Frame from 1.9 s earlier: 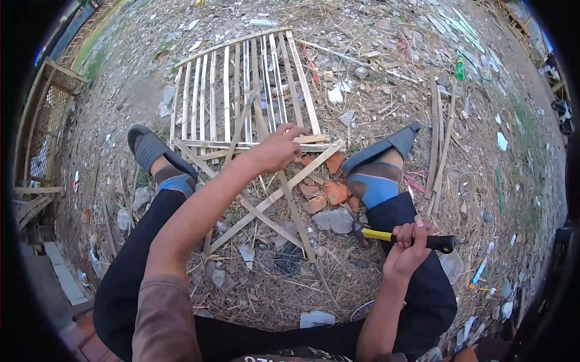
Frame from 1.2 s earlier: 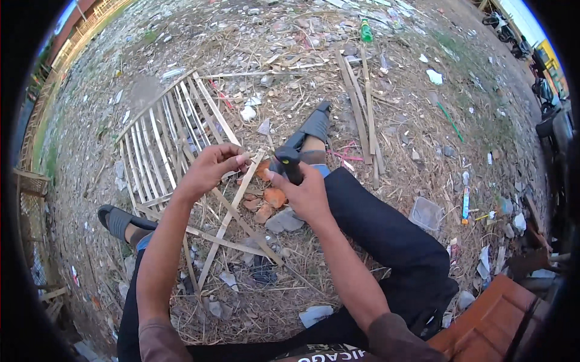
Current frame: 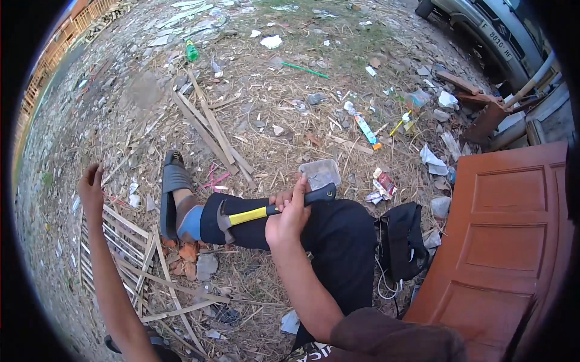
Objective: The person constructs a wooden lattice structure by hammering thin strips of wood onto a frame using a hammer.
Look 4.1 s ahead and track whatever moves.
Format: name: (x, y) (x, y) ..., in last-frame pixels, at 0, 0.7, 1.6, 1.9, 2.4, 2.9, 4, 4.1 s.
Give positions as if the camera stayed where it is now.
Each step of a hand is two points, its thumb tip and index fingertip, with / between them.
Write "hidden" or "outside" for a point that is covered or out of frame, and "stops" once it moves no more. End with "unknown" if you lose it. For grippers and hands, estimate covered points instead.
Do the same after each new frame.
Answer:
claw hammer with yellow and black handle: (272, 210) (273, 200) (254, 204) (254, 202) (174, 280) (160, 269) (173, 283) (174, 284)
left hand: (98, 168)/(97, 166) (122, 178)/(121, 176) (183, 294)/(177, 280) (190, 288)/(174, 281) (191, 292)/(176, 289) (186, 290)/(172, 282) (184, 284)/(175, 279) (184, 283)/(176, 278)
right hand: (302, 176)/(292, 174) (287, 184)/(282, 191) (269, 186)/(270, 195) (285, 182)/(275, 201) (154, 255)/(167, 262) (127, 250)/(145, 254) (155, 267)/(172, 277) (158, 270)/(169, 278)

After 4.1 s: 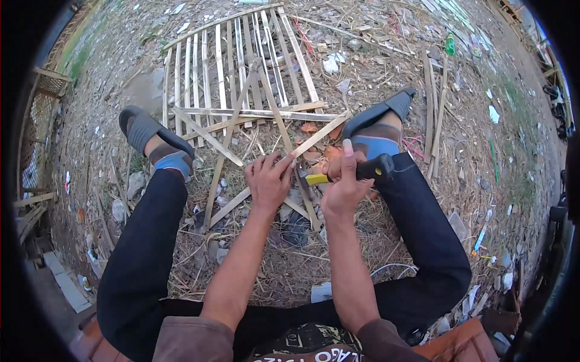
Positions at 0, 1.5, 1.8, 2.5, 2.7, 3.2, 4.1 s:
claw hammer with yellow and black handle: (339, 175) (393, 174) (414, 208) (415, 218) (407, 213) (385, 237) (396, 231)
left hand: (291, 166)/(292, 155) (296, 159)/(294, 149) (302, 170)/(299, 162) (300, 166)/(299, 160) (292, 157)/(290, 152) (470, 200)/(467, 194) (268, 129)/(266, 118)
right hand: (347, 149)/(340, 164) (423, 165)/(419, 189) (438, 197)/(431, 217) (433, 205)/(426, 225) (410, 192)/(405, 212) (386, 216)/(376, 226) (394, 220)/(391, 230)

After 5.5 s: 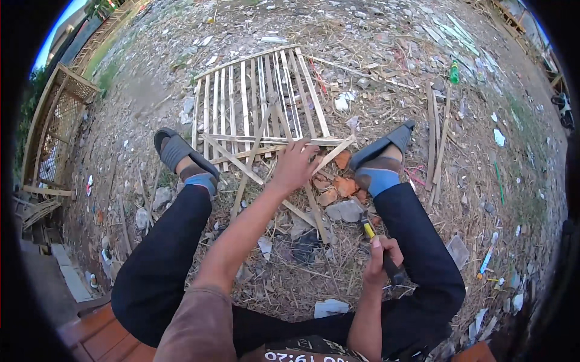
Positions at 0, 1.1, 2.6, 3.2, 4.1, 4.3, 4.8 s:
star-shaped frame of wooden strips: (274, 169) (274, 169) (274, 169) (279, 170) (277, 148) (278, 139) (284, 129)
left hand: (318, 164)/(315, 151) (250, 163)/(243, 156) (320, 232)/(313, 226) (322, 232)/(312, 229) (324, 225)/(313, 220) (323, 218)/(313, 213) (297, 201)/(294, 197)
right hand: (377, 242)/(379, 252) (362, 239)/(367, 249) (375, 237)/(378, 246) (377, 236)/(379, 248) (375, 237)/(377, 247) stops

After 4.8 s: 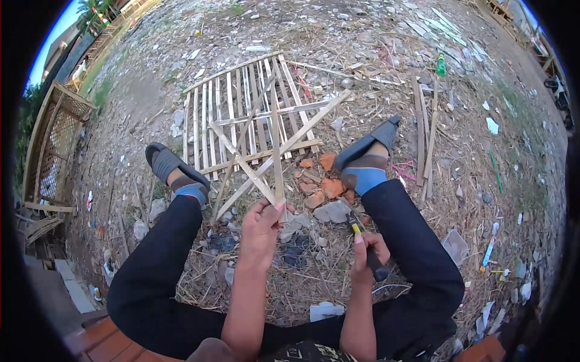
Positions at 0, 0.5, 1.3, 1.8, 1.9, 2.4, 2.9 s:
claw hammer with yellow and black handle: (364, 244) (362, 244) (360, 244) (360, 244) (361, 245) (355, 247) (327, 260)
star-shaped frame of wooden strips: (263, 136) (239, 102) (228, 80) (232, 67) (243, 57) (260, 40) (260, 57)
left hand: (279, 204)/(277, 201) (181, 126)/(196, 123) (175, 40)/(193, 43) (189, 35)/(205, 39) (203, 37)/(216, 42) (286, 116)/(280, 106) (299, 145)/(288, 131)
right hand: (357, 236)/(361, 246) (353, 236)/(358, 247) (349, 239)/(354, 247) (348, 238)/(353, 247) (348, 238)/(354, 247) (335, 252)/(347, 255) (306, 282)/(305, 274)

